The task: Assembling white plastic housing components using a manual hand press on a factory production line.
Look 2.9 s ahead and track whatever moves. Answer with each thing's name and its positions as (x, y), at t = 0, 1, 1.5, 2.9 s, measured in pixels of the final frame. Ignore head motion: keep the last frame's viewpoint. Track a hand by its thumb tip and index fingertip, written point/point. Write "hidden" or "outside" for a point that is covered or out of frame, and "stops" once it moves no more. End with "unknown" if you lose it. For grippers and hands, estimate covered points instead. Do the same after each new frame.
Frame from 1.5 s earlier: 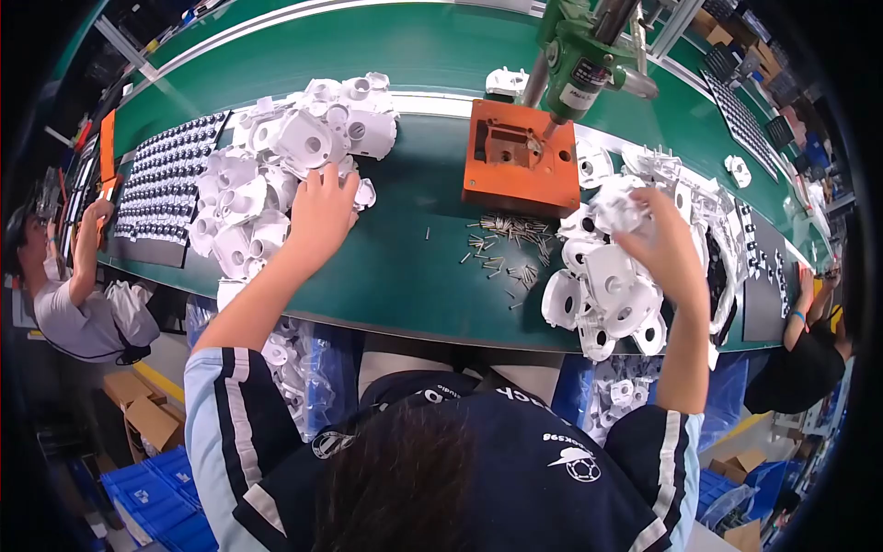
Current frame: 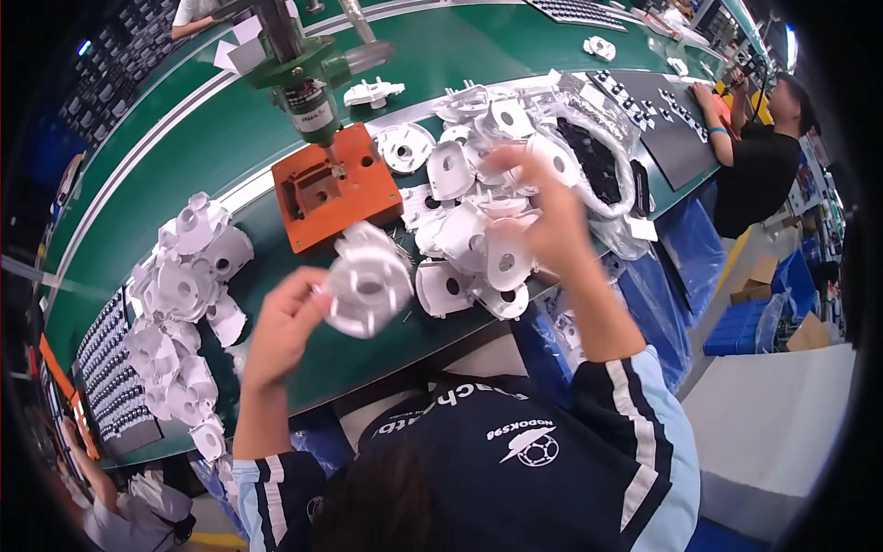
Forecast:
white plastic housing with tube socket: (367, 248) (328, 173) (335, 172) (336, 173)
small black cap: hidden (556, 119) (360, 152) (352, 166)
left hand: (329, 295)/(337, 286) (320, 201)/(318, 193) (333, 200)/(327, 192) (370, 220)/(330, 185)
right hand: (478, 219)/(491, 158) (566, 123)/(563, 111) (367, 155)/(369, 149) (425, 239)/(418, 232)

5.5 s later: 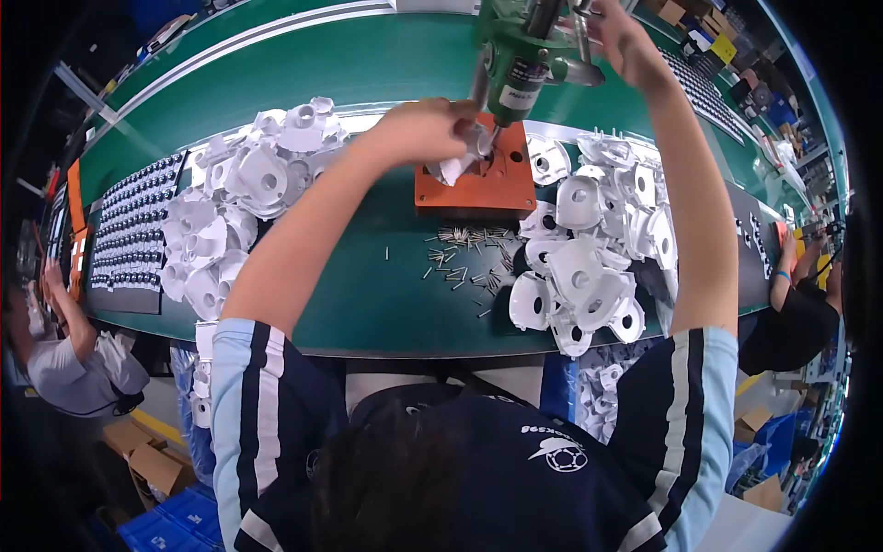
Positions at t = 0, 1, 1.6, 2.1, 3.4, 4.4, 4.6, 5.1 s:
white plastic housing with tube socket: (462, 149) (595, 93) stops
white plastic housing with tube socket: hidden (339, 184) (465, 240) (469, 252) (473, 149) stops
white plastic cover with round hole: (579, 272) (591, 229) (491, 239) (473, 256) hidden hidden hidden hidden
small black cap: hidden hidden hidden hidden (520, 155) (492, 148) stops
left hand: (448, 142)/(450, 122) (329, 179)/(310, 164) (462, 249)/(477, 231) (480, 290)/(467, 247) (466, 180)/(467, 163) (476, 199)/(476, 167) (475, 215)/(475, 166) (475, 209)/(476, 161)
right hand: outside (605, 216)/(597, 170) (515, 252)/(486, 193) (582, 262)/(519, 193) (530, 157)/(531, 149) (501, 151)/(502, 147) (499, 160)/(499, 150) (501, 227)/(503, 219)

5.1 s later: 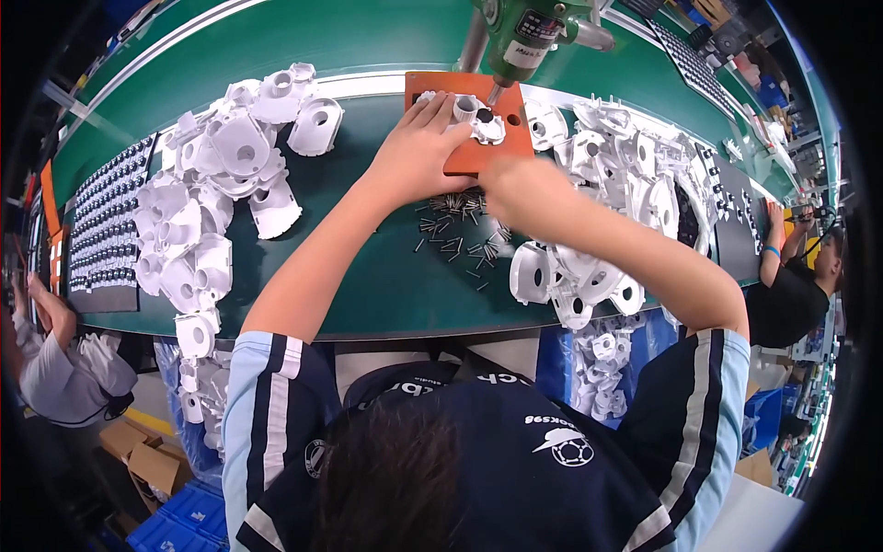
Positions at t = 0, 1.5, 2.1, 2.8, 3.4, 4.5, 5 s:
metal hand press lever: (596, 11) (596, 11) (596, 11) (596, 11) (596, 11) (621, 115) outside
left hand: (469, 177)/(471, 126) (471, 177)/(466, 128) (469, 177)/(467, 129) (470, 176)/(466, 128) (471, 177)/(469, 128) (475, 181)/(469, 126) (459, 125)/(476, 91)
right hand: (499, 195)/(500, 186) (495, 111)/(502, 109) (514, 129)/(493, 108) (512, 141)/(491, 117) (518, 143)/(494, 108) (635, 281)/(663, 275) outside

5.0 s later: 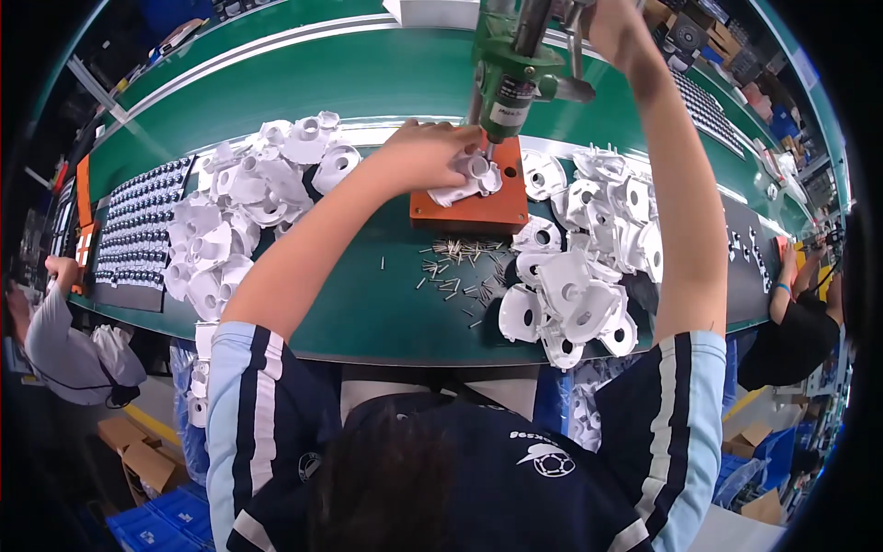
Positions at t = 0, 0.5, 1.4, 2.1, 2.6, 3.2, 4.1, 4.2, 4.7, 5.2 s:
white plastic housing with tube socket: (466, 177) (402, 91) (539, 112) stops
white plastic housing with tube socket: (335, 168) (367, 192) (453, 257) (443, 243) (465, 164) (463, 167) (463, 168) (464, 168) (460, 168) (455, 167)
white plastic cover with round hole: hidden hidden (495, 275) (459, 261) hidden hidden hidden hidden hidden hidden
white plastic cover with round hole: hidden hidden (524, 262) (528, 242) (534, 236) stops
white plastic cover with round hole: (542, 175) (533, 175) (535, 124) (535, 124) (557, 147) (548, 186) stops
small black cap: hidden hidden hidden hidden hidden hidden (601, 177) (526, 163) (478, 165) (471, 168)
left hand: (450, 176)/(466, 145) (401, 114)/(385, 91) (429, 240)/(442, 222) (445, 274)/(434, 235) (453, 184)/(457, 175) (464, 225)/(457, 182) (464, 222)/(457, 177) stops
right hand: outside (550, 186)/(547, 158) (507, 293)/(499, 220) (509, 266)/(527, 239) (533, 146)/(540, 125) (685, 245)/(691, 248) (602, 173)/(598, 175) (536, 158)/(534, 161) (481, 157)/(479, 155) (478, 186)/(499, 189)

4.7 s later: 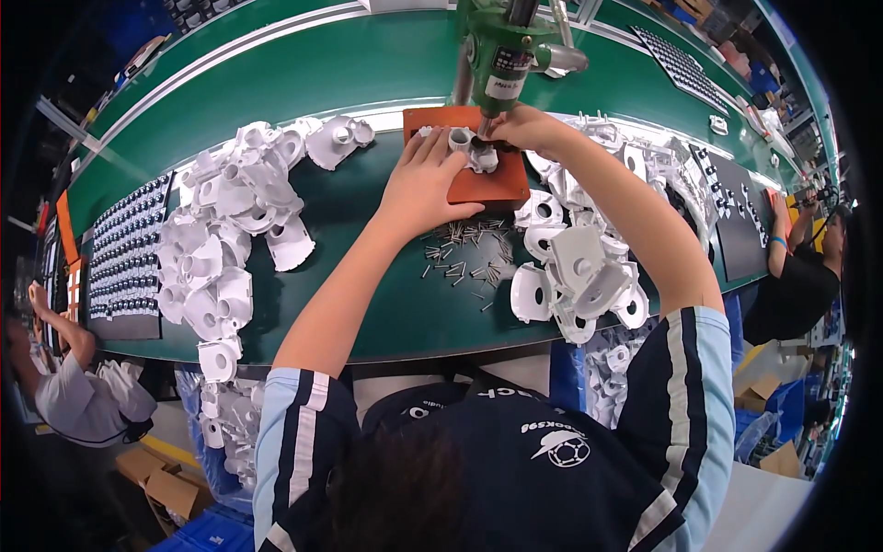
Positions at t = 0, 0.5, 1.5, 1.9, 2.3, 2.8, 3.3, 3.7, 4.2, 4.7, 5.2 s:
white plastic housing with tube socket: (462, 146) (458, 145) (470, 143) (467, 144) (470, 144) (469, 142) (468, 143) (476, 146) (465, 147) (481, 147) (415, 73)
metal hand press lever: (561, 22) (561, 22) (561, 22) (561, 22) (561, 22) (561, 22) (561, 22) (587, 19) (588, 123) (581, 36) (579, 35)
small metal pin: hidden hidden hidden (519, 174) (495, 135) hidden hidden hidden hidden hidden hidden
left hand: (474, 205)/(462, 156) (473, 201)/(460, 154) (480, 203)/(466, 153) (477, 202)/(465, 154) (479, 202)/(465, 154) (478, 201)/(463, 151) (476, 202)/(465, 152) (482, 206)/(470, 158) (479, 204)/(463, 158) (461, 147)/(472, 110) (401, 77)/(393, 51)
right hand: (480, 134)/(478, 133) (481, 164)/(502, 166) (492, 232)/(487, 227) (520, 180)/(518, 184) (496, 131)/(490, 132) (488, 135)/(489, 128) (509, 159)/(485, 138) outside (614, 231)/(638, 241) outside (598, 291)/(616, 260)

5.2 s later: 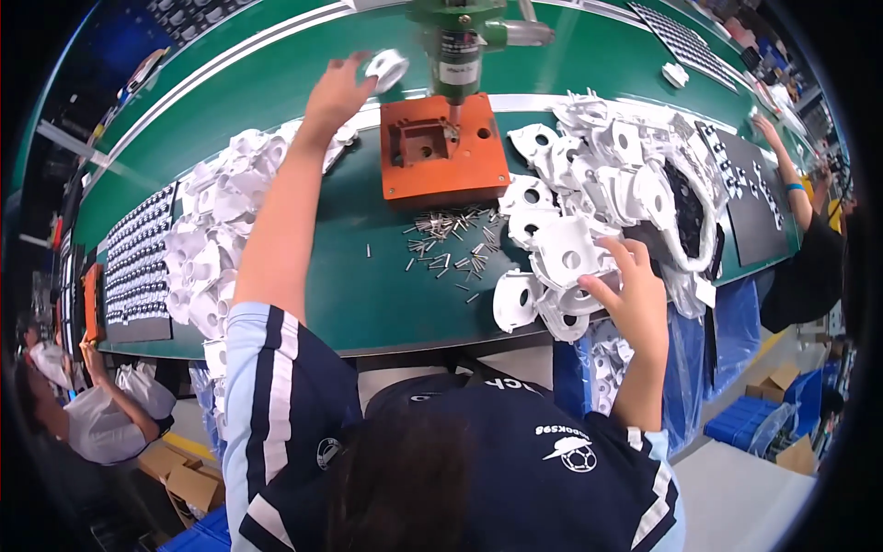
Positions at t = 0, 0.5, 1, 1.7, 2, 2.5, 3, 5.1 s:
white plastic housing with tube socket: (386, 69) hidden hidden hidden hidden hidden (568, 32) (568, 32)
white plastic housing with tube socket: (324, 142) (326, 143) (411, 219) (419, 257) (412, 265) (405, 245) (411, 198) (432, 137)
white plastic cover with round hole: (567, 254) (600, 256) (453, 239) (446, 264) (441, 267) (434, 259) (430, 222) hidden
left hand: (372, 75)/(363, 50) (333, 144)/(328, 130) (410, 234)/(414, 214) (408, 270)/(408, 239) (395, 278)/(395, 243) (395, 257)/(394, 229) (403, 238)/(401, 221) (448, 175)/(427, 149)
right hand: (587, 278)/(607, 244) (631, 235)/(622, 235) (484, 273)/(490, 255) (431, 307)/(426, 281) (431, 310)/(423, 290) (422, 297)/(411, 271) (468, 312)/(458, 240) (460, 138)/(460, 130)

